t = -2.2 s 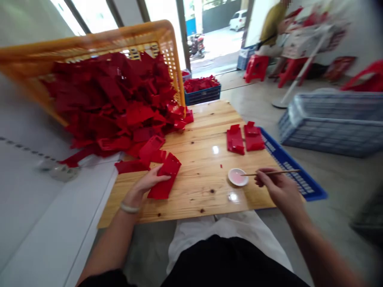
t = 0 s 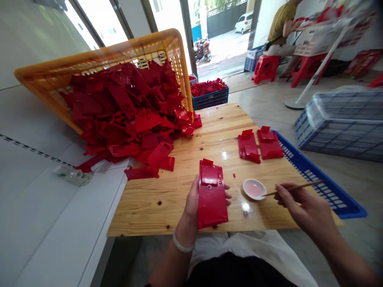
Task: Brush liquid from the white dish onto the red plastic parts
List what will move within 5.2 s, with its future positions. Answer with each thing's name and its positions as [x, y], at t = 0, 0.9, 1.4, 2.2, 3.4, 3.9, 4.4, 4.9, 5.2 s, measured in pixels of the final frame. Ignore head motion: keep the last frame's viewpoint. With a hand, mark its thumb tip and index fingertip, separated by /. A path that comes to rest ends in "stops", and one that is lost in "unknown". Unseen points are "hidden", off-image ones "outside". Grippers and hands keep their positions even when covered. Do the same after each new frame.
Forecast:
thin wooden brush: [291, 189] [302, 184] [265, 189] [277, 200] [259, 217] [261, 216] [325, 215] [348, 217] [288, 198]
red plastic part: [212, 195] [216, 198] [219, 200] [219, 200] [221, 201] [221, 200] [216, 178] [231, 145] [231, 145]
left hand: [199, 177]/[226, 187] [203, 179]/[232, 191] [204, 180]/[231, 186] [203, 180]/[233, 189] [205, 175]/[226, 186] [209, 174]/[223, 185] [206, 162]/[225, 169] [220, 134]/[217, 131] [161, 153]/[157, 147]
right hand: [276, 188]/[276, 189] [280, 180]/[272, 178] [247, 186]/[242, 188] [250, 195]/[245, 192] [239, 205]/[231, 203] [242, 205]/[233, 202] [284, 205]/[280, 196] [322, 209]/[311, 199] [276, 197]/[270, 193]

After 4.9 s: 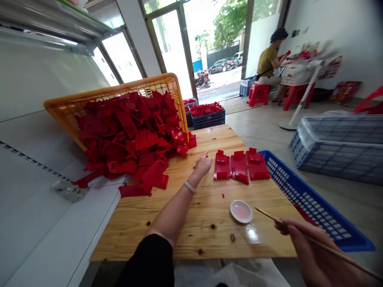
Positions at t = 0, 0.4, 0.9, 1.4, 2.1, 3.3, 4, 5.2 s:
thin wooden brush: [314, 242] [271, 222] [263, 217] [264, 209] [266, 213] [280, 211] [240, 210] [238, 213]
red plastic part: [154, 172] [156, 170] [149, 173] [163, 181] [186, 196] [183, 204] [197, 216] [201, 218]
left hand: [211, 155]/[209, 152] [156, 171]/[154, 165] [146, 170]/[147, 167] unknown
right hand: [292, 233]/[284, 223] [259, 221]/[255, 216] [252, 217]/[250, 215] [252, 209]/[253, 211] [256, 211]/[258, 214] [257, 205]/[260, 204] [223, 205]/[223, 206] [221, 209]/[220, 208]

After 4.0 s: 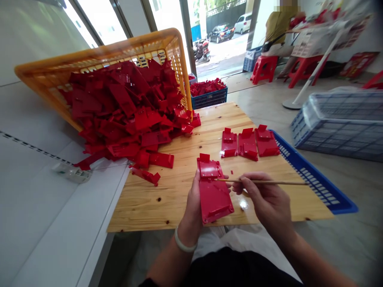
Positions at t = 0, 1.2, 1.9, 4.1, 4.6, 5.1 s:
thin wooden brush: [262, 182] [258, 185] [260, 199] hidden hidden [281, 184]
red plastic part: [161, 159] [161, 159] [161, 159] [156, 160] [197, 177] [203, 174]
left hand: [198, 169]/[223, 177] [203, 169]/[220, 175] [205, 168]/[222, 174] [177, 154]/[173, 149] [200, 188]/[199, 193] [207, 171]/[200, 159]
right hand: [244, 179]/[241, 180] [239, 183]/[237, 181] [237, 191]/[231, 188] unknown

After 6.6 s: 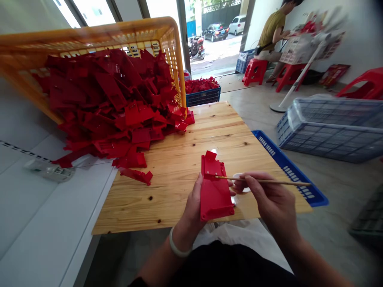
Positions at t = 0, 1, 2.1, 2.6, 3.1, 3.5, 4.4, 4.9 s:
thin wooden brush: [262, 181] [263, 186] [283, 189] [277, 186] [272, 182] [263, 182] [288, 177] [280, 187]
red plastic part: [215, 187] [217, 189] hidden [232, 140] stops
red plastic part: [136, 175] [136, 175] [136, 175] [136, 175] [153, 171] [163, 169] [217, 171] [216, 170]
right hand: [245, 177]/[241, 177] [244, 183]/[240, 180] [263, 186]/[260, 180] unknown

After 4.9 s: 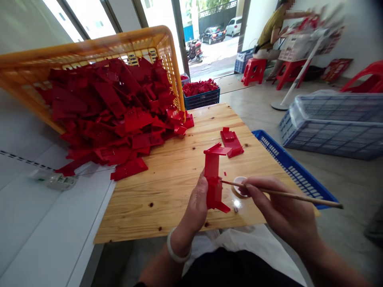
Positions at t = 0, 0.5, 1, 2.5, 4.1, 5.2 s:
thin wooden brush: [281, 194] [268, 194] [263, 175] [279, 174] [269, 183] [268, 185]
red plastic part: [214, 177] [212, 179] [211, 186] [207, 157] [220, 143] [220, 143]
red plastic part: [129, 168] [129, 168] [129, 168] [129, 168] [182, 179] [202, 178]
left hand: [204, 176]/[218, 175] [208, 178]/[218, 177] [198, 172]/[222, 181] [199, 149]/[210, 153] [180, 172]/[180, 165] [189, 168]/[209, 173]
right hand: [247, 189]/[242, 187] [238, 190]/[234, 188] [250, 172]/[245, 174] [268, 171]/[261, 171] [259, 181]/[260, 183] [258, 187]/[257, 190]

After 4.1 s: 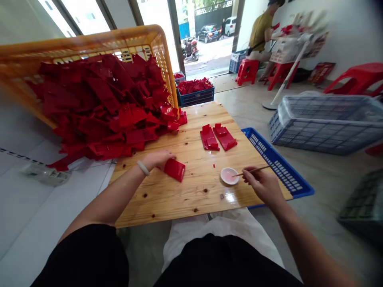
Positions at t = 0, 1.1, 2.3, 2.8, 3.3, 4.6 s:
thin wooden brush: [250, 171] [248, 173] [245, 173] [240, 166] [243, 166] hidden
red plastic part: [172, 168] [188, 164] [194, 173] [196, 174] [198, 174] [214, 138]
left hand: [172, 165]/[172, 159] [180, 160]/[198, 164] [186, 169]/[195, 161] [185, 166]/[211, 174] [186, 165]/[211, 172] [207, 126]/[204, 124]
right hand: [241, 170]/[243, 172] [239, 175]/[240, 178] [223, 173]/[221, 172] [229, 166]/[225, 166] [231, 164]/[228, 166] unknown

